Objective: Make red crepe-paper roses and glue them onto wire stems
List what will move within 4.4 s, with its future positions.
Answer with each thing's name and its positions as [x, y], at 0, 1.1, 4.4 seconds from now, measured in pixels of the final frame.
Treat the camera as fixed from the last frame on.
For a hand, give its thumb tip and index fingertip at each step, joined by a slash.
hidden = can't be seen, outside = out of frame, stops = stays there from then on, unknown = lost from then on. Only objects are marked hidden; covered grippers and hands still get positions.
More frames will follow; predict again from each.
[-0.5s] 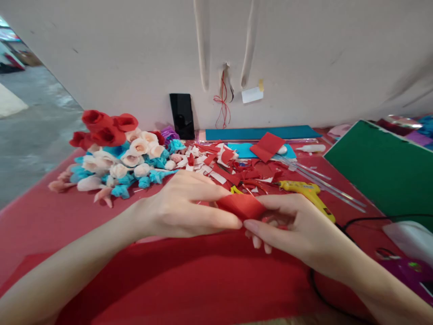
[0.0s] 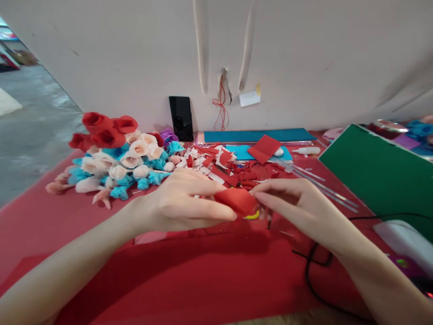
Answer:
red crepe-paper rose on a wire stem: [237, 201] [201, 211] [204, 214]
yellow hot glue gun: hidden [321, 178] [298, 223]
left hand: [228, 212]/[232, 211] [194, 221]/[197, 221] [203, 224]/[202, 222]
right hand: [256, 193]/[252, 204] [314, 198]/[322, 192] [276, 238]/[301, 256]

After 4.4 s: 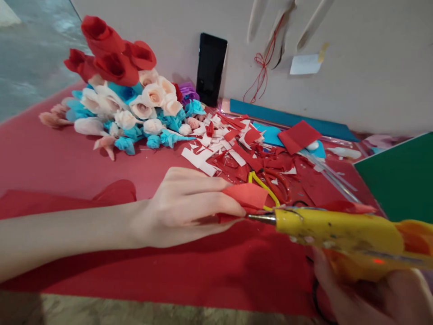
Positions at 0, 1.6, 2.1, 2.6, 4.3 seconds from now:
red crepe-paper rose on a wire stem: [240, 200] [242, 199] [242, 199] [242, 199] [247, 218]
yellow hot glue gun: [359, 242] [365, 238] [371, 234] [377, 230] [344, 206]
left hand: [237, 213]/[237, 211] [240, 210]/[237, 212] [241, 210]/[237, 210] [239, 215]/[238, 210] [249, 237]/[247, 234]
right hand: [314, 247]/[347, 279] [321, 238]/[363, 285] unknown

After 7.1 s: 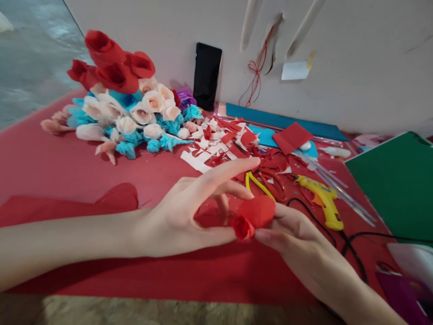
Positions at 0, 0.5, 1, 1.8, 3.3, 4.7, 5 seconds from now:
red crepe-paper rose on a wire stem: [250, 219] [251, 224] [249, 226] [238, 209] [228, 202] [226, 201] [227, 210]
left hand: [243, 230]/[267, 173] [248, 241]/[250, 239] [246, 239]/[257, 230] [250, 234]/[259, 219] [251, 228]/[242, 217] [246, 215]/[233, 206] [248, 229]/[237, 207]
right hand: [254, 232]/[245, 221] [252, 231]/[241, 231] [258, 232]/[250, 233] [263, 232]/[259, 223] [248, 229]/[244, 233] [258, 219]/[260, 212] [242, 233]/[243, 237]

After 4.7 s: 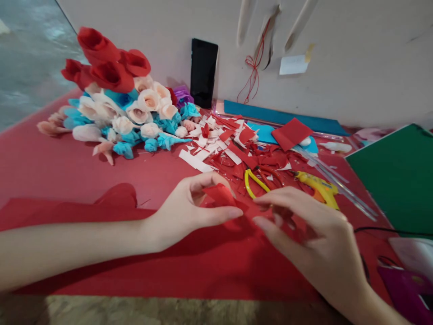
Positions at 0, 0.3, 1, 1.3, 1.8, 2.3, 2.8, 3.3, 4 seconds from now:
red crepe-paper rose on a wire stem: [223, 199] [225, 207] [227, 217] [224, 219] [217, 196] [223, 207] [224, 209] [221, 208] [224, 185]
left hand: [244, 212]/[231, 203] [246, 226]/[235, 204] [242, 237]/[246, 219] [241, 231]/[246, 227] [240, 208]/[235, 207] [240, 218]/[240, 217] [241, 218]/[242, 214] [236, 214]/[243, 215] [232, 190]/[238, 183]
right hand: [257, 215]/[258, 209] [240, 231]/[242, 234] [252, 228]/[249, 237] [253, 230]/[253, 246] [295, 185]/[294, 195] [254, 221]/[247, 222] [255, 219]/[249, 224] [259, 217]/[252, 223] [322, 167]/[324, 157]

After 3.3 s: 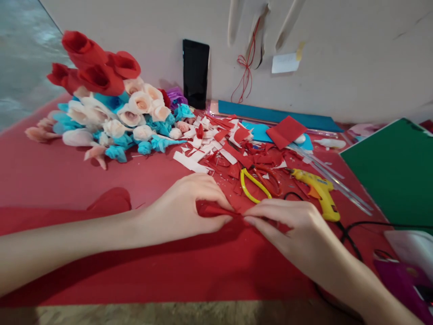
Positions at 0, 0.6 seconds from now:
red crepe-paper rose on a wire stem: [214, 209] [216, 185]
left hand: [229, 214]/[237, 215] [224, 190]/[229, 184]
right hand: [253, 216]/[246, 223] [313, 164]/[315, 154]

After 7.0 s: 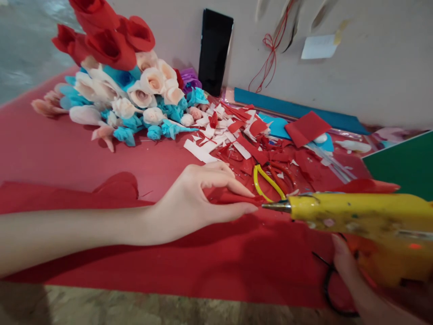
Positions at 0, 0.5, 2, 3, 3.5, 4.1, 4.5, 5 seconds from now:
red crepe-paper rose on a wire stem: [229, 197] [230, 196] [232, 214] [229, 204] [229, 194] [234, 217] [232, 207] [238, 203]
left hand: [253, 209]/[252, 202] [248, 205]/[245, 204] [260, 224]/[261, 217] [258, 220]/[263, 212] [262, 209]/[259, 207] [259, 225]/[275, 219] [263, 235]/[273, 198] [261, 223]/[269, 211]

